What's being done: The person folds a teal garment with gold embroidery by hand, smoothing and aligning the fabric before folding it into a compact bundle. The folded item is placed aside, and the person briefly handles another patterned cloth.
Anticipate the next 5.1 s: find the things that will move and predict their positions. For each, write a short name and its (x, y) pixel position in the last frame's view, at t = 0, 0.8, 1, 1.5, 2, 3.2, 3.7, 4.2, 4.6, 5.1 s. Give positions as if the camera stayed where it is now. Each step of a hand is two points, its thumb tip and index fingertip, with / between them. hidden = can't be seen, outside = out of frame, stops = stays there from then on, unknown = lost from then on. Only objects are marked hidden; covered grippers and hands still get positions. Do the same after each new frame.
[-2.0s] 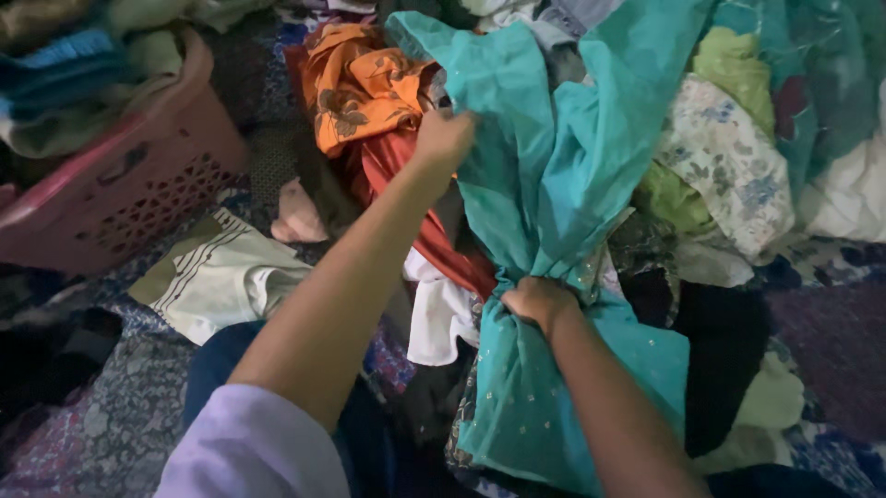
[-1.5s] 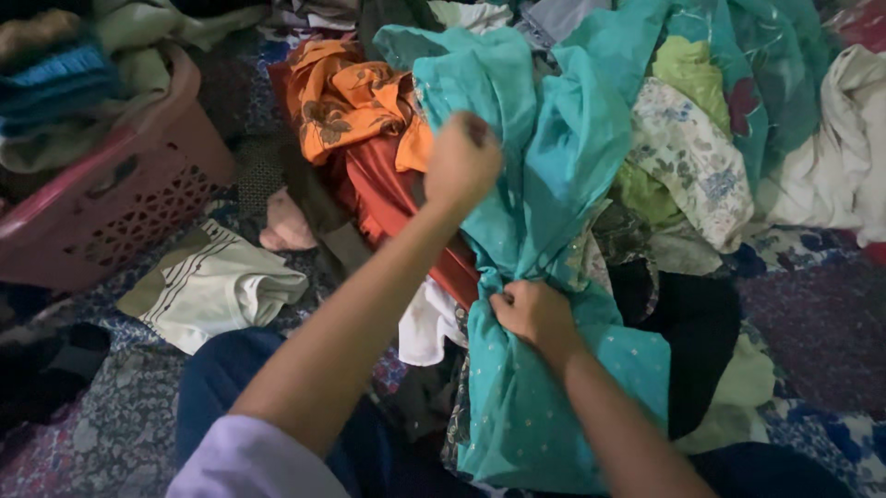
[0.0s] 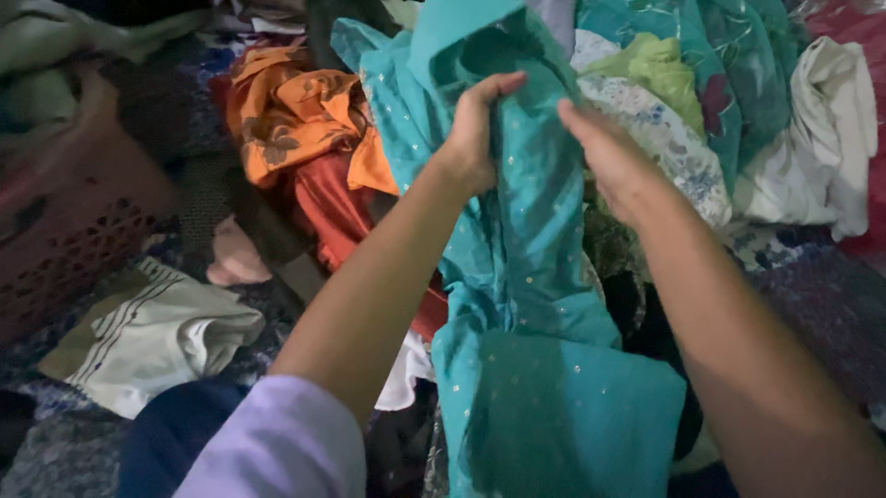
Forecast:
teal garment with gold embroidery: (523, 263) (517, 274) (510, 269) (508, 275) (522, 277) (530, 301) (520, 293) (530, 270) (524, 330) (485, 303)
left hand: (519, 79)/(542, 94) (552, 149)/(543, 103) (557, 156)/(510, 109) (524, 180)/(514, 142) (527, 340)/(504, 317) (497, 331)/(479, 296) (436, 429)/(484, 361) (465, 388)/(481, 341) (429, 353)/(492, 363) (412, 302)/(430, 309)
right hand: (563, 106)/(545, 105) (558, 164)/(591, 138) (537, 236)/(556, 225) (605, 271)/(617, 255) (632, 406)/(610, 353) (615, 344)/(613, 274) (617, 367)/(576, 321) (633, 313)/(654, 334) (621, 379)/(619, 391) (544, 295)/(556, 266)

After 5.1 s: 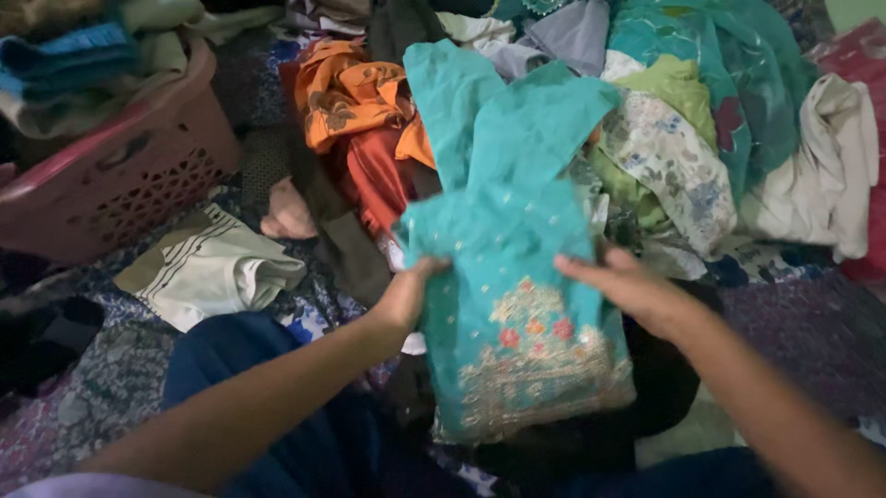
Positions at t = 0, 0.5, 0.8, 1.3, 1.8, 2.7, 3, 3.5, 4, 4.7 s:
teal garment with gold embroidery: (509, 270) (504, 280) (498, 283) (503, 280) (505, 269) (513, 269) (507, 271) (517, 267) (530, 206) (540, 94)
left hand: (450, 257)/(460, 274) (504, 273)/(491, 212) (497, 278)/(485, 227) (492, 281)/(480, 228) (500, 282)/(460, 215) (507, 297)/(468, 194) (482, 253)/(394, 219) (488, 248)/(446, 218) (523, 180)/(533, 161) (525, 92)/(475, 76)
right hand: (561, 263)/(572, 250) (512, 258)/(519, 212) (506, 267)/(514, 224) (534, 193)/(563, 189) (586, 166)/(579, 164) (648, 70)/(626, 70) (570, 190)/(599, 188) (549, 220)/(543, 221) (615, 166)/(588, 143) (580, 151)/(613, 102)

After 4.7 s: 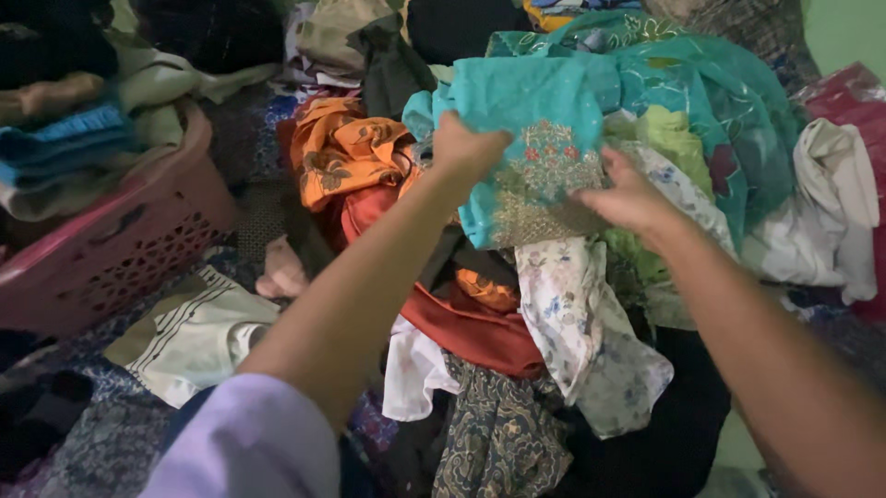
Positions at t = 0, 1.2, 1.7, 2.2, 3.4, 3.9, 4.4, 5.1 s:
teal garment with gold embroidery: (526, 138) (569, 270) (568, 258) (563, 268) (533, 247) (523, 245) (552, 228) (568, 228)
left hand: (511, 138)/(461, 122) (499, 295)/(500, 295) (533, 263)/(505, 229) (529, 262)/(516, 229) (478, 102)/(470, 104) (476, 115)/(461, 94) (446, 94)/(438, 74) (385, 17)/outside
right hand: (570, 193)/(600, 142) (745, 179)/(717, 184) (629, 264)/(647, 239) (583, 263)/(604, 198) (527, 167)/(540, 146) (583, 127)/(554, 140) (677, 54)/(669, 34) outside

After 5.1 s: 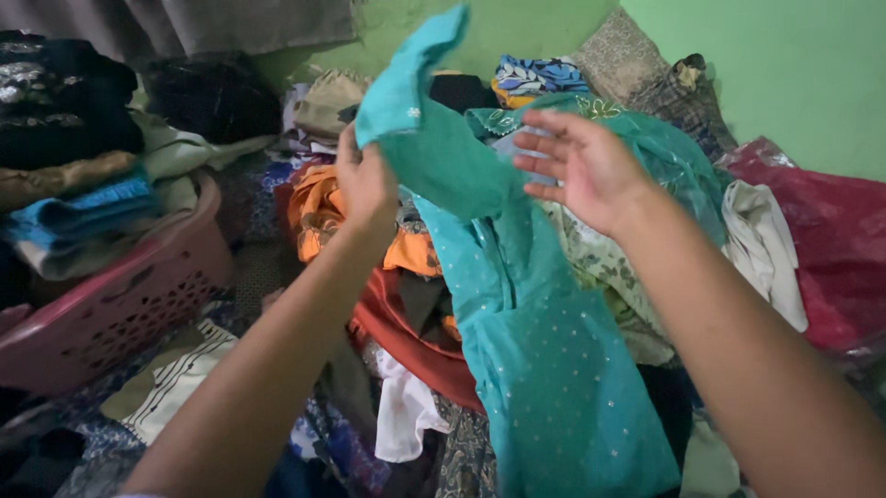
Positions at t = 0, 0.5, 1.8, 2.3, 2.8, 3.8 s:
teal garment with gold embroidery: (526, 290) (538, 319) (517, 322) (512, 314) (520, 308) (517, 292)
left hand: (372, 135)/(372, 115) (525, 247)/(518, 240) (492, 279)/(485, 237) (418, 212)/(419, 195) (492, 198)/(471, 203) (434, 149)/(375, 96)
right hand: (554, 116)/(529, 119) (611, 155)/(611, 197) (503, 280)/(508, 245) (475, 225)/(500, 193) (477, 234)/(510, 203) (536, 180)/(511, 201)

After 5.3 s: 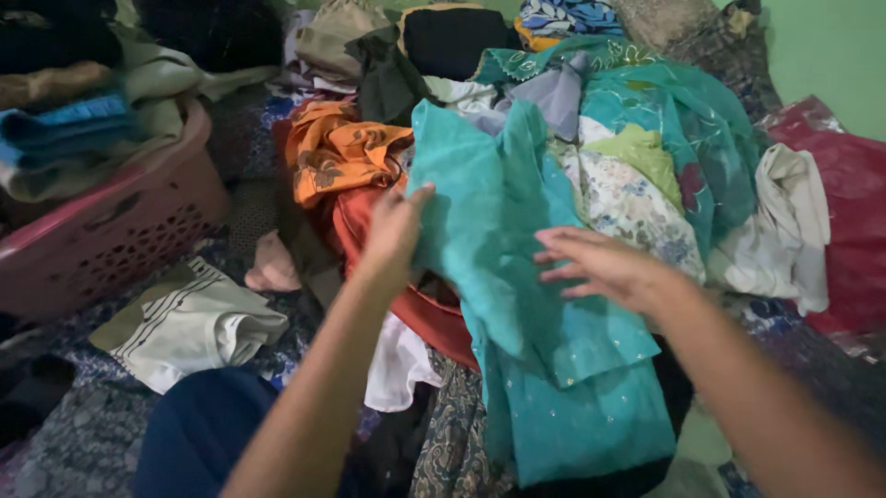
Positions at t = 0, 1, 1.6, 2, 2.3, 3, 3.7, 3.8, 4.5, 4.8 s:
teal garment with gold embroidery: (540, 290) (519, 284) (544, 290) (551, 274) (551, 272) (547, 291) (538, 286) (535, 289) (520, 287) (526, 280)
left hand: (428, 189)/(426, 197) (219, 122)/(181, 102) (483, 111)/(446, 22) (477, 218)/(472, 178) (527, 230)/(493, 184) (494, 172)/(488, 181) (465, 163)/(449, 151) (458, 168)/(441, 152) (496, 189)/(456, 149) (471, 140)/(425, 128)
right hand: (550, 240)/(538, 240) (496, 274)/(501, 235) (579, 206)/(537, 213) (709, 148)/(665, 138) (789, 79)/(714, 59) (669, 298)/(644, 287) (585, 364)/(569, 345) (597, 391)/(572, 374) (510, 265)/(517, 229) (520, 270)/(528, 235)

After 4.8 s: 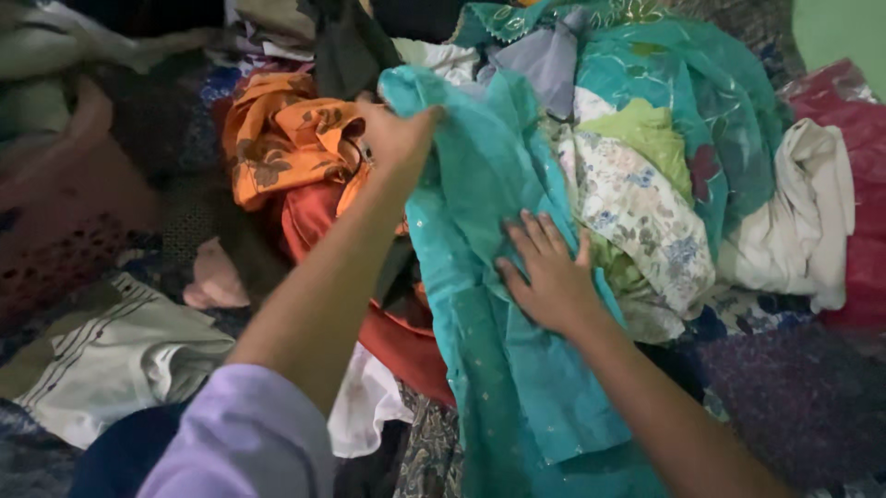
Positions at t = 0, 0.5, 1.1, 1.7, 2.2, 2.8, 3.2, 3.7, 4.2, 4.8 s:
teal garment with gold embroidery: (509, 277) (563, 372) (580, 368) (576, 405) (490, 353) (472, 373) (479, 378) (484, 384) (482, 375) (491, 387)
left hand: (439, 107)/(383, 93) (521, 325)/(562, 294) (483, 332)/(464, 331) (519, 402)/(502, 366) (430, 312)/(410, 286) (482, 385)/(456, 322) (486, 403)/(460, 328) (418, 341)/(400, 323) (429, 371)/(423, 337) (384, 339)/(386, 354)
right hand: (502, 266)/(511, 223) (747, 228)/(646, 244) (710, 309)/(683, 309) (665, 352)/(637, 337) (569, 296)/(558, 292) (480, 360)/(489, 312) (487, 367)/(499, 320) (507, 401)/(506, 372) (549, 365)/(564, 331) (585, 341)/(559, 341)

